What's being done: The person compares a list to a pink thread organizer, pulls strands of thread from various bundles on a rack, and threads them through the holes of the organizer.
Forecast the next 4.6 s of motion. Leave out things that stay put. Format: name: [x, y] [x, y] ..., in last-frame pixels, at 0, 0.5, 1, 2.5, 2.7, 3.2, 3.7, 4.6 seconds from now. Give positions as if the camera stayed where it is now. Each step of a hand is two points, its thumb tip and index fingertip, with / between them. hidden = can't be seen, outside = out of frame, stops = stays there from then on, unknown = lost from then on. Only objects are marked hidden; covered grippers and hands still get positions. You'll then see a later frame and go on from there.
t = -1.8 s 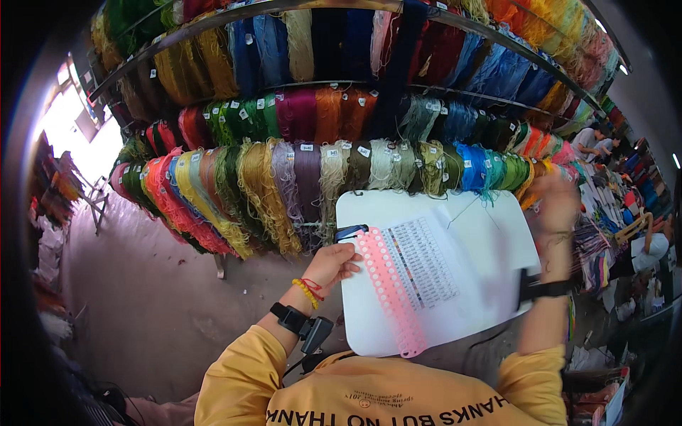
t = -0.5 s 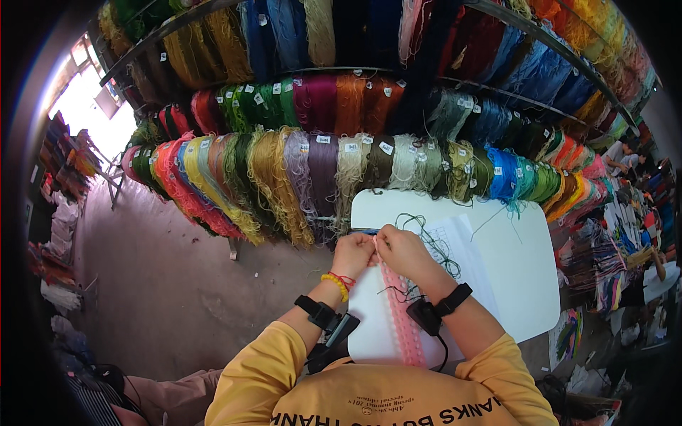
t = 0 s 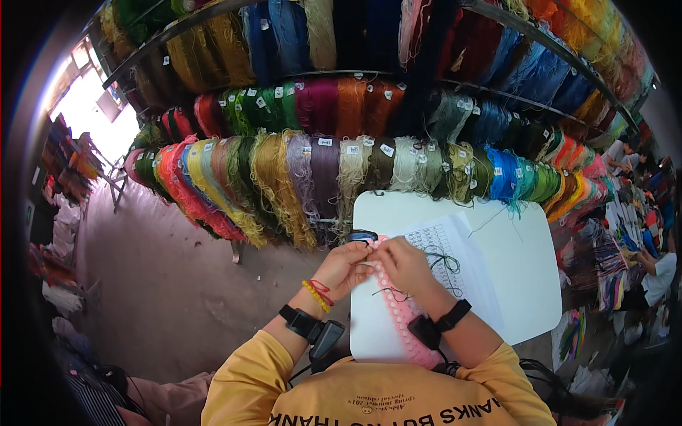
pink thread organizer: [403, 307] [404, 303] [410, 286] [411, 305] [409, 301] [379, 271] [400, 256] [396, 164]
printed paper list: [448, 264] [448, 264] [448, 264] [448, 264] [448, 264] [437, 277] [439, 279] [441, 217]
dark green thread strand: [435, 262] [402, 281] [314, 224] [366, 225] [366, 225] hidden hidden hidden
left hand: [365, 250]/[371, 251] [358, 259]/[361, 264] [197, 237]/[200, 240] [392, 283]/[381, 277] [390, 281]/[380, 274] [382, 250]/[384, 248] [415, 245]/[410, 249] [339, 145]/[347, 139]
right hand: [382, 255]/[385, 252] [377, 240]/[379, 241] [417, 210]/[415, 217] [433, 295]/[431, 279] [433, 295]/[431, 279] [430, 289]/[435, 272] [431, 295]/[441, 280] [394, 176]/[401, 170]

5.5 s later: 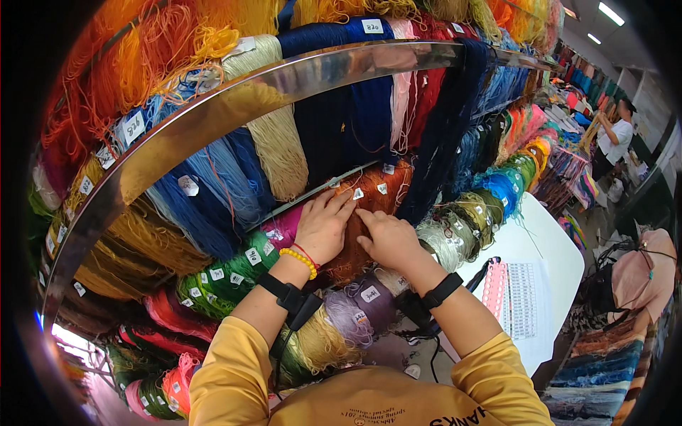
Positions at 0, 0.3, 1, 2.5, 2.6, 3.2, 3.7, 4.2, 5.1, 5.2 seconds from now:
left hand: [340, 225]/[352, 199] [341, 231]/[350, 209] [329, 239]/[332, 223] [327, 259]/[328, 236] [330, 258]/[330, 235] [371, 228]/[380, 204] [362, 211]/[370, 192] [375, 204]/[374, 191] [365, 200]/[365, 191] [366, 199]/[367, 190]
right hand: [364, 239]/[364, 210] [367, 216]/[360, 194] [367, 238]/[362, 218] [403, 211]/[405, 206] [406, 207]/[407, 202] [397, 203]/[402, 203] [384, 211]/[390, 211] [383, 208]/[390, 206] [381, 213]/[383, 211] [383, 213]/[383, 212]

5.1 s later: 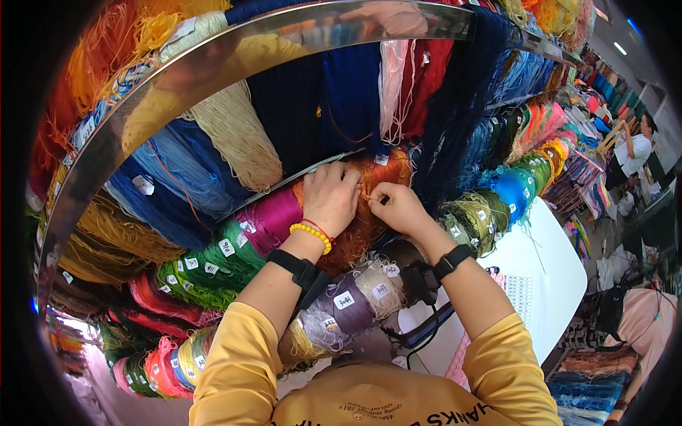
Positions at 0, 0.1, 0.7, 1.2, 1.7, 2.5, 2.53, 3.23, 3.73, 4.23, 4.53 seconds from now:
orange thread strand: [367, 197] [370, 199] [372, 200] [378, 199] [382, 188] [385, 210] [387, 211] [520, 286] [492, 313] [510, 323] [526, 329]
left hand: [355, 191]/[355, 180] [356, 189]/[357, 180] [356, 191]/[358, 180] [378, 208]/[379, 213] [366, 210]/[365, 214] [373, 181]/[363, 160] [372, 181]/[363, 160] [367, 174]/[361, 152] [383, 203]/[389, 179] [478, 304]/[486, 295] [498, 282]/[496, 280]
right hand: [373, 205]/[376, 203] [375, 205]/[375, 205] [380, 211]/[380, 213] [385, 214]/[384, 218] [396, 200]/[395, 200] [393, 215]/[396, 219] [397, 220]/[399, 224] [616, 338]/[610, 334] [622, 336]/[619, 334] [559, 325]/[556, 328] [606, 347]/[603, 345]

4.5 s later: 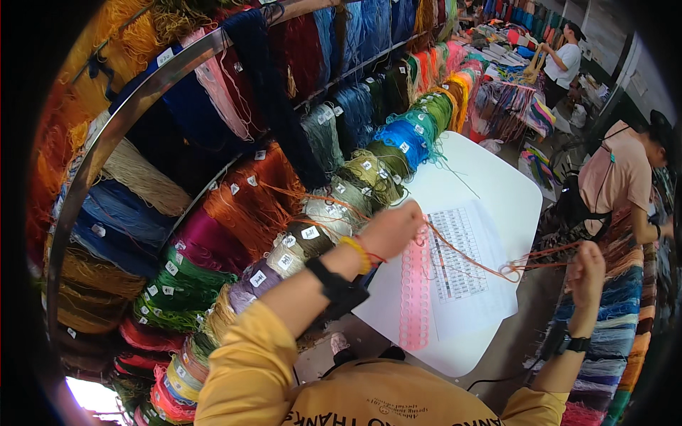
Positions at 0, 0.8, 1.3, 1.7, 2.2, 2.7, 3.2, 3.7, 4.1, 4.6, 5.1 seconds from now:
orange thread strand: [469, 259] [543, 306] [550, 264] [551, 269] [551, 268] [507, 269] [468, 203] [433, 138] [438, 164] [498, 229] [497, 135]
left hand: [413, 221]/[411, 220] [254, 235]/[254, 223] [316, 236]/[314, 234] [332, 226]/[327, 221] [226, 184]/[228, 176] [361, 229]/[378, 194] [408, 193]/[413, 217] [251, 58]/[292, 76] [337, 112]/[353, 137] [484, 247]/[485, 241] [504, 55]/[520, 105]
right hand: [585, 249]/[582, 247] [665, 285]/[664, 279] [601, 249]/[597, 246] [592, 249]/[588, 246] [600, 240]/[595, 237] [532, 233]/[529, 230] [522, 228]/[520, 226] [536, 229]/[532, 234] [545, 235]/[543, 242] [514, 229]/[512, 228] [495, 196]/[491, 201]

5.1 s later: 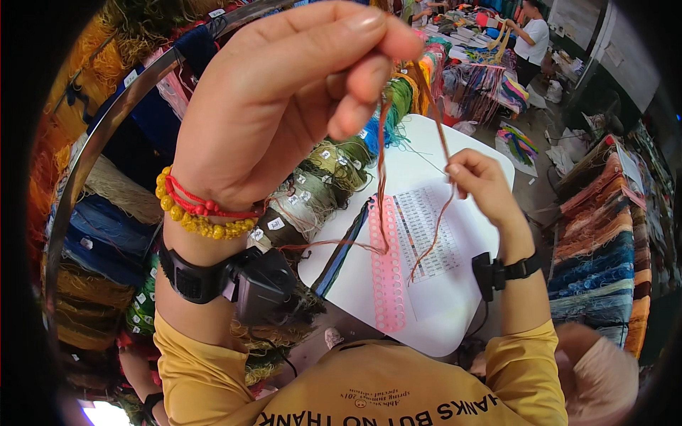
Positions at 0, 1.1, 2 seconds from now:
pink thread organizer: [387, 265] [387, 265] [404, 271]
orange thread strand: [426, 101] [462, 224] [463, 214]
left hand: [365, 13]/[402, 56] [382, 219]/[386, 226] [375, 220]/[380, 220]
right hand: [449, 167]/[446, 173] [387, 233]/[382, 208] [387, 212]/[388, 210]

